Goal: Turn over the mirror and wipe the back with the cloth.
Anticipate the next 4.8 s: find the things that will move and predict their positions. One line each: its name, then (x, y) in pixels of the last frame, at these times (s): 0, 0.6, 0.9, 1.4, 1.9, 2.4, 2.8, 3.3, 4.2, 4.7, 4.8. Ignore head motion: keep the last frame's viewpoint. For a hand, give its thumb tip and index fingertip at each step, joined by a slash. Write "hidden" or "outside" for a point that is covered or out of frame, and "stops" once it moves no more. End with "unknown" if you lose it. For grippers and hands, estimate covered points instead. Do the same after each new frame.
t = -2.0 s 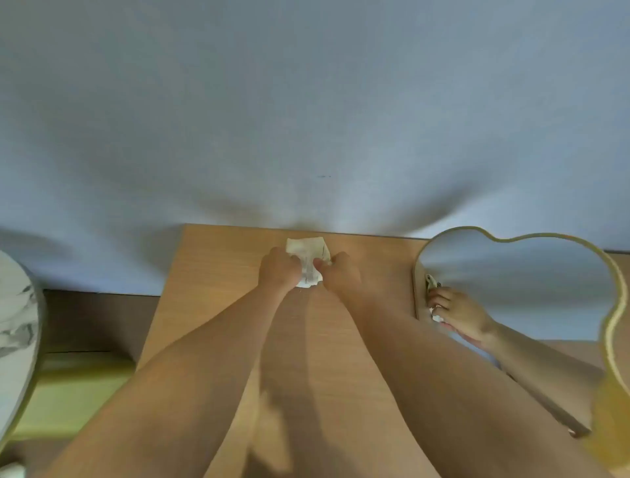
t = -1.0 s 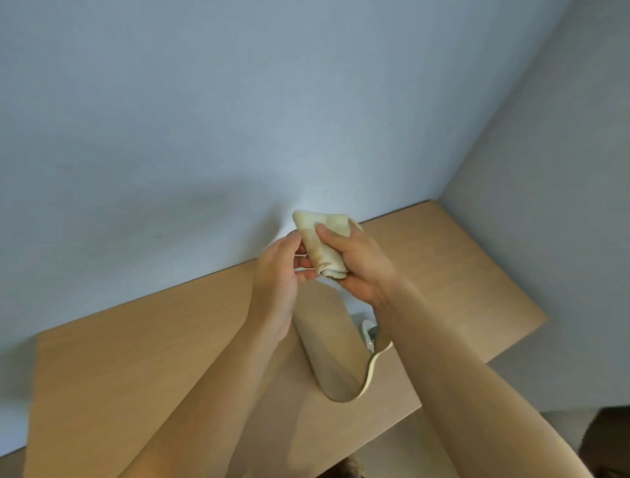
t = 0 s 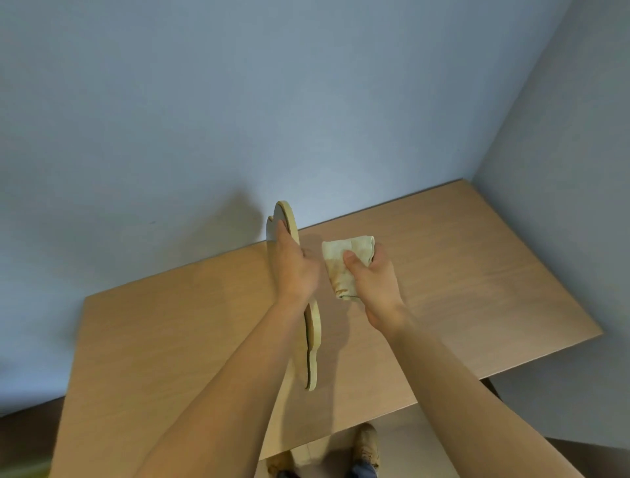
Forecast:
folded cream cloth: (345, 263) (210, 333) (182, 353) (258, 361) (193, 374) (293, 360) (200, 344) (295, 328) (226, 302) (191, 290) (190, 287)
cloud-shaped wooden mirror: (298, 299) (223, 306) (221, 320) (219, 324) (224, 323) (229, 323) (227, 320) (228, 322) (228, 325) (223, 325) (222, 324)
left hand: (297, 250)/(275, 214) (178, 290)/(181, 281) (159, 305)/(167, 293) (159, 316)/(166, 305) (150, 316)/(168, 308) (155, 319)/(174, 310) (156, 318)/(172, 306) (159, 317)/(172, 306) (160, 317)/(176, 306) (156, 314)/(174, 303) (156, 313)/(174, 302)
right hand: (348, 252)/(352, 247) (214, 322)/(220, 313) (175, 351)/(188, 342) (253, 356)/(269, 360) (184, 373)/(208, 363) (290, 354)/(300, 358) (197, 341)/(212, 341) (292, 319)/(301, 326) (220, 289)/(234, 287) (192, 282)/(205, 281) (188, 277)/(201, 277)

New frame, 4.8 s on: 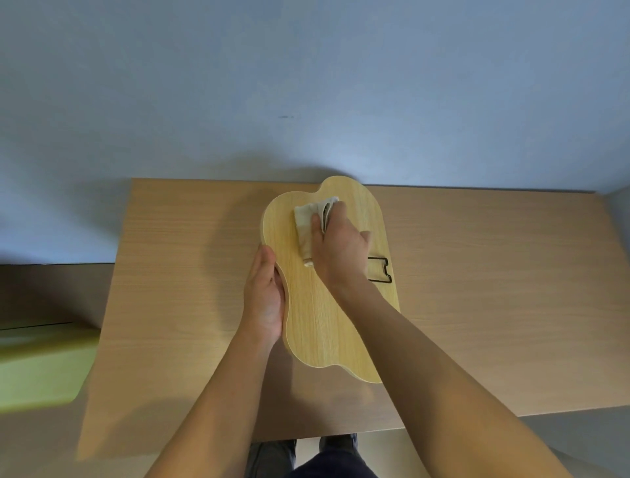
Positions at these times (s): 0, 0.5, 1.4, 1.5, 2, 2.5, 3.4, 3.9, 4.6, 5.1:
folded cream cloth: (313, 226) (324, 209) (383, 232) (393, 233) (338, 200) (364, 187) (337, 255) (359, 266) (347, 262) (412, 263)
left hand: (270, 247)/(286, 237) (273, 246)/(282, 235) (268, 246)/(281, 234) (269, 245)/(282, 234) (270, 246)/(278, 235) (266, 248)/(273, 237) (271, 246)/(280, 235) stops
right hand: (319, 213)/(329, 216) (330, 200)/(341, 205) (388, 222)/(395, 233) (401, 223)/(405, 232) (344, 190)/(353, 197) (370, 176)/(377, 185) (342, 244)/(347, 252) (363, 255)/(365, 263) (354, 252)/(361, 263) (418, 254)/(423, 263)

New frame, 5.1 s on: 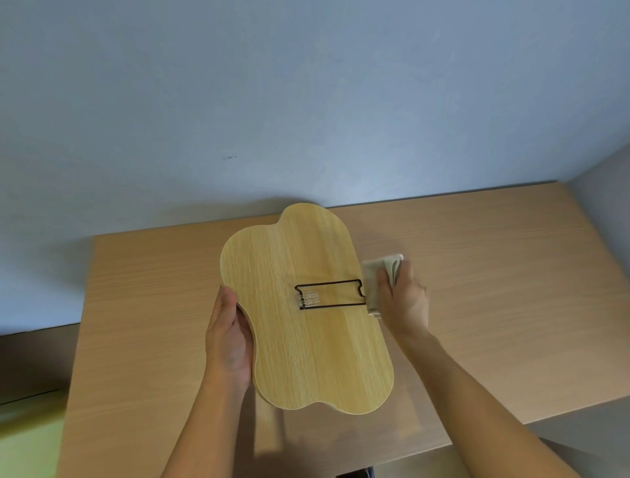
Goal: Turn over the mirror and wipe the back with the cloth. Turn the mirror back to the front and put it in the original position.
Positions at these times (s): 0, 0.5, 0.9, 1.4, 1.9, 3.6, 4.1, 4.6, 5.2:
folded cream cloth: (381, 280) (354, 288) (359, 273) (361, 291) (395, 317) (480, 305) (563, 238) (405, 217) (155, 254)
cloud-shaped wooden mirror: (306, 309) (305, 308) (304, 307) (307, 306) (312, 301) (406, 261) (411, 258) stops
left hand: (229, 289)/(244, 274) (228, 286)/(244, 272) (227, 287)/(244, 273) (232, 286)/(247, 272) (243, 272)/(262, 258) (498, 225)/(469, 186) (522, 203)/(498, 198) (385, 207)/(392, 196) (135, 251)/(137, 241)
right hand: (385, 270)/(392, 279) (359, 277)/(365, 288) (362, 259)/(370, 270) (365, 278)/(371, 289) (374, 281)/(363, 253) (466, 268)/(455, 264) (580, 198)/(552, 202) (421, 195)/(403, 196) (153, 236)/(157, 240)

